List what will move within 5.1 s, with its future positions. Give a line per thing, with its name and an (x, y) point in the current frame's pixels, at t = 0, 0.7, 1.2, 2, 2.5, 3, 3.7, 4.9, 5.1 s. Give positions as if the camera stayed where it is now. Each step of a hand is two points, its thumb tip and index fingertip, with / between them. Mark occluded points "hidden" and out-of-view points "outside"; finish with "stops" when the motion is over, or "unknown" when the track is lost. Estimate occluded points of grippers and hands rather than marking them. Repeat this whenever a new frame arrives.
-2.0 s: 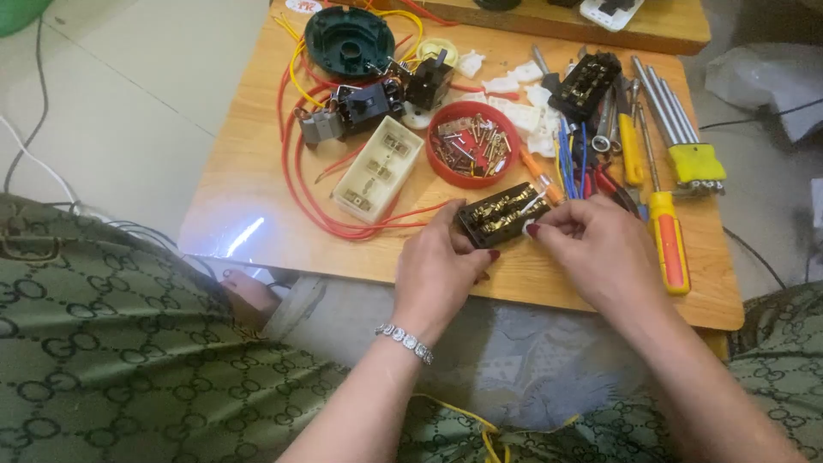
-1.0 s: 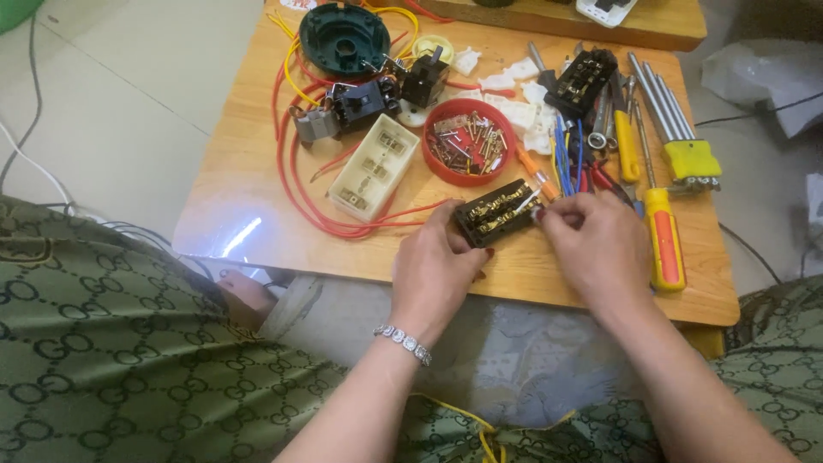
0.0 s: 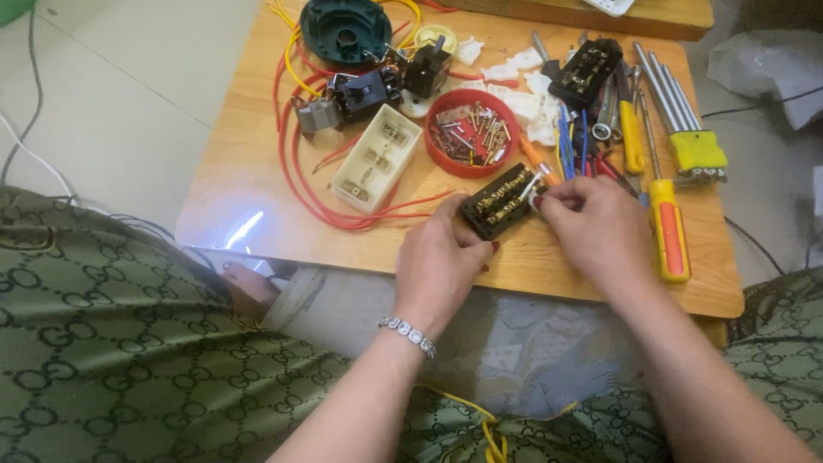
black socket block with brass contacts: (503, 201) (502, 192) (519, 205) (510, 208) (508, 209) (499, 213) (516, 194) stops
small white tissue wad: (532, 202) (477, 220) (567, 177) (545, 185) hidden hidden (554, 174) (535, 183) (550, 180)
left hand: (486, 252)/(461, 201) (491, 235)/(467, 202) (505, 216)/(480, 223) (475, 219)/(476, 190) (480, 223)/(478, 199) (477, 226)/(477, 203) (508, 212)/(497, 184) (494, 213)/(491, 191) (504, 207)/(494, 183)
right hand: (547, 208)/(551, 207) (487, 231)/(493, 226) (584, 182)/(581, 181) (557, 194)/(553, 183) (550, 200)/(547, 192) (523, 205)/(514, 199) (567, 182)/(568, 169) (548, 182)/(544, 174) (558, 186)/(551, 177)

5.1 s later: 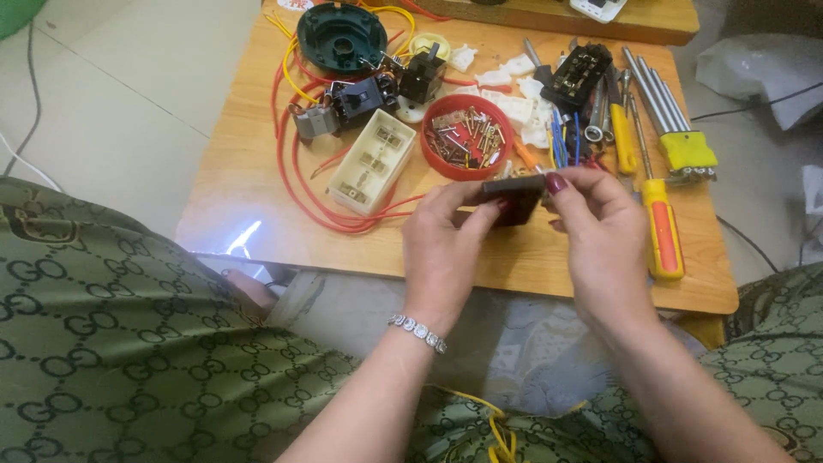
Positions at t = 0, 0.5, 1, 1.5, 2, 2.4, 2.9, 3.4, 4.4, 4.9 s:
black socket block with brass contacts: (513, 199) (485, 213) (487, 211) (509, 205) (508, 205) (501, 221) (497, 226) (498, 226) (513, 219) (515, 200)
small white tissue wad: (545, 181) (479, 202) (509, 202) (560, 188) (559, 191) (536, 198) (516, 196) (519, 201) (540, 195) (541, 161)
left hand: (500, 208)/(490, 186) (488, 225)/(491, 188) (491, 227)/(487, 196) (484, 227)/(479, 202) (521, 225)/(490, 169) (503, 259)/(487, 189) (497, 259)/(475, 212) (498, 255)/(475, 211) (493, 251)/(502, 197) (524, 206)/(505, 183)
right hand: (553, 187)/(546, 178) (492, 209)/(486, 200) (524, 206)/(515, 203) (573, 196)/(570, 189) (568, 194)/(564, 187) (552, 211)/(540, 197) (533, 206)/(523, 194) (532, 208)/(529, 199) (555, 199)/(548, 187) (555, 164)/(545, 151)

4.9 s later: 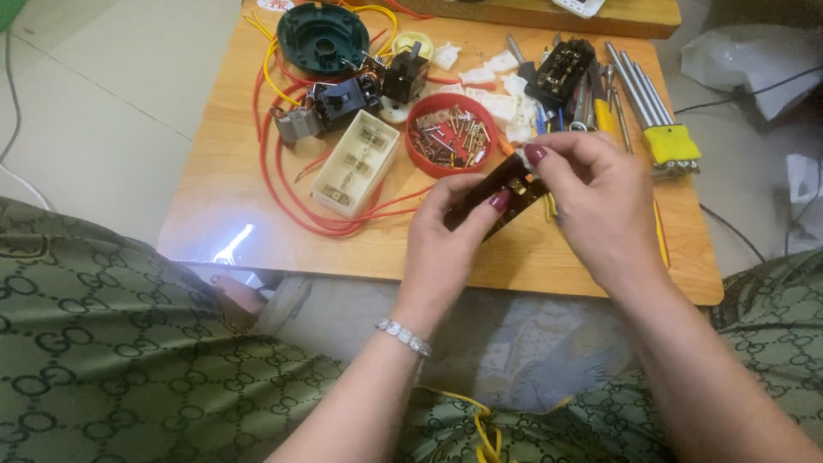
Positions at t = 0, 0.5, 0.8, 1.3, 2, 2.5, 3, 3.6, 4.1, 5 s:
black socket block with brass contacts: (499, 195) (502, 199) (486, 193) (498, 213) (474, 202) (460, 197) (470, 202) (440, 178) (440, 177) (448, 185)
small white tissue wad: (523, 156) (511, 159) (540, 164) (518, 144) (490, 175) (486, 197) (492, 193) (492, 206) (487, 202) (496, 198)
left hand: (507, 201)/(489, 179) (489, 200)/(488, 190) (462, 180)/(465, 175) (471, 197)/(496, 187) (448, 182)/(469, 169) (432, 177)/(453, 169) (446, 181)/(466, 173) (417, 170)/(433, 161) (413, 171)/(426, 161) (420, 176)/(433, 167)
right hand: (537, 158)/(527, 146) (526, 155)/(518, 152) (557, 161)/(549, 160) (533, 153)/(524, 141) (503, 188)/(494, 174) (502, 203)/(492, 198) (504, 200)/(499, 194) (506, 205)/(505, 193) (499, 204)/(495, 190) (515, 205)/(506, 191)

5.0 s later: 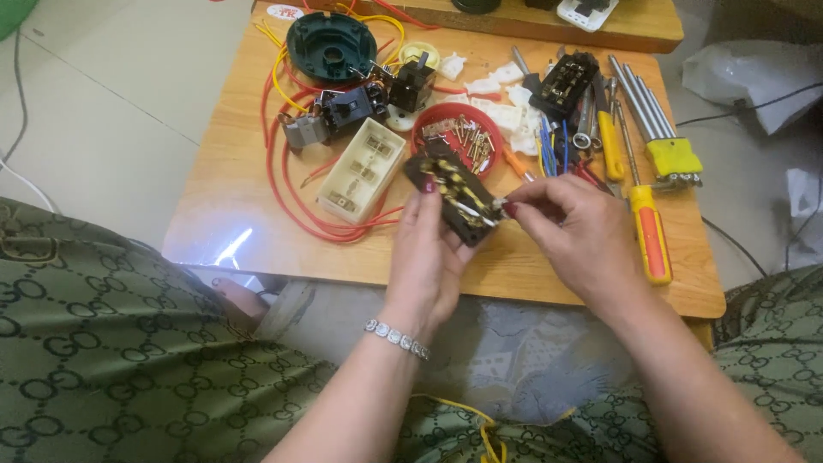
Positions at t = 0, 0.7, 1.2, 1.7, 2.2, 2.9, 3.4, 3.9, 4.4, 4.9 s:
black socket block with brass contacts: (454, 192) (433, 185) (433, 185) (438, 184) (437, 182) (441, 180) (449, 175) (452, 184) (453, 179) (490, 203)
small white tissue wad: (502, 206) (470, 228) (465, 225) (480, 209) (463, 244) (457, 207) (457, 209) (451, 169) (447, 179) (506, 123)
left hand: (427, 182)/(439, 173) (408, 184)/(419, 174) (408, 182)/(415, 167) (412, 179)/(423, 166) (417, 170)/(420, 156) (417, 176)/(427, 164) (426, 179)/(430, 163) (422, 177)/(457, 163) (421, 180)/(462, 169) (469, 190)/(471, 175)
right hand: (521, 214)/(512, 199) (482, 232)/(477, 219) (473, 228)/(479, 214) (488, 218)/(491, 205) (469, 235)/(473, 242) (465, 219)/(469, 216) (460, 220)/(465, 217) (454, 178)/(466, 174) (452, 190)/(465, 187) (523, 136)/(517, 116)

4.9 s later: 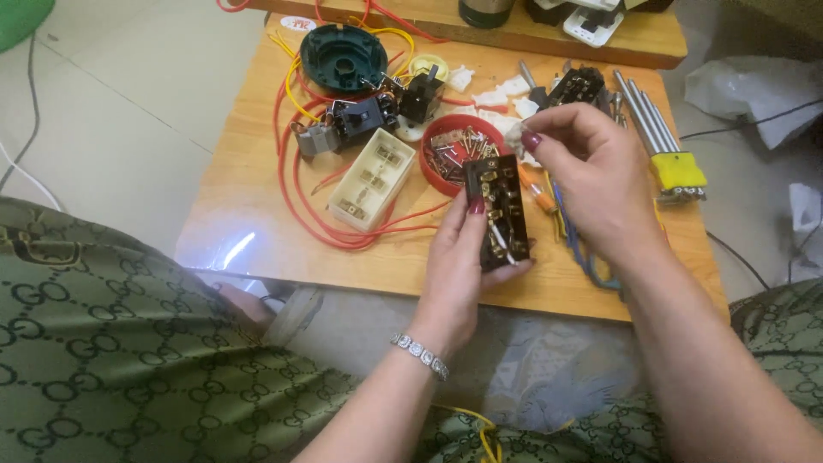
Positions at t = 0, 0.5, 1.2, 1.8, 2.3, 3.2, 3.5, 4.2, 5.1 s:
black socket block with brass contacts: (498, 212) (506, 220) (505, 224) (522, 235) (496, 220) (489, 212) (492, 211) (504, 219) (531, 231)
small white tissue wad: (516, 135) (525, 168) (513, 175) (518, 186) (527, 187) (502, 183) (525, 164) (531, 168) (533, 179)
left hand: (478, 199)/(479, 185) (487, 205)/(492, 181) (485, 213)/(494, 187) (504, 220)/(514, 199) (474, 206)/(488, 185) (469, 195)/(467, 181) (470, 198)/(471, 181) (485, 204)/(484, 185) (509, 231)/(520, 210)
right hand: (532, 147)/(526, 128) (545, 164)/(538, 157) (537, 179)/(518, 170) (531, 180)/(534, 178) (540, 183)/(541, 182) (514, 193)/(512, 180) (546, 172)/(541, 159) (547, 170)/(539, 157) (544, 177)/(538, 181)

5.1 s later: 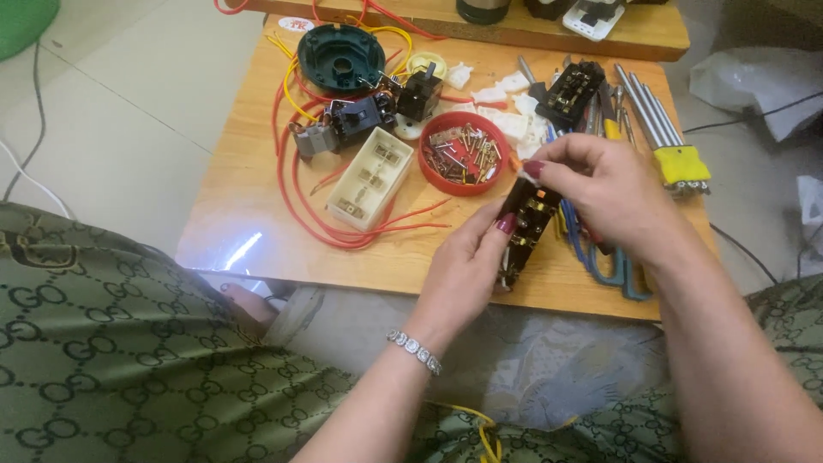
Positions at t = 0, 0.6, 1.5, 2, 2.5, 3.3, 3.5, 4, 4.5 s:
black socket block with brass contacts: (525, 226) (489, 215) (483, 208) (482, 208) (475, 203) (457, 199) (463, 199) (469, 199) (473, 205)
small white tissue wad: (526, 174) (509, 172) (506, 175) (502, 174) (495, 193) (475, 212) (478, 203) (496, 204) (484, 228)
left hand: (502, 227)/(514, 205) (454, 186)/(478, 188) (454, 183)/(464, 175) (452, 181)/(463, 173) (449, 181)/(455, 170) (420, 178)/(442, 178) (428, 178)/(444, 175) (434, 179)/(458, 181) (442, 181)/(453, 184)
right hand: (538, 171)/(531, 175) (527, 177)/(521, 169) (522, 176)/(522, 158) (514, 185)/(509, 169) (512, 201)/(504, 189) (494, 223)/(483, 212) (490, 213)/(488, 200) (512, 208)/(508, 197) (498, 226)/(488, 217)

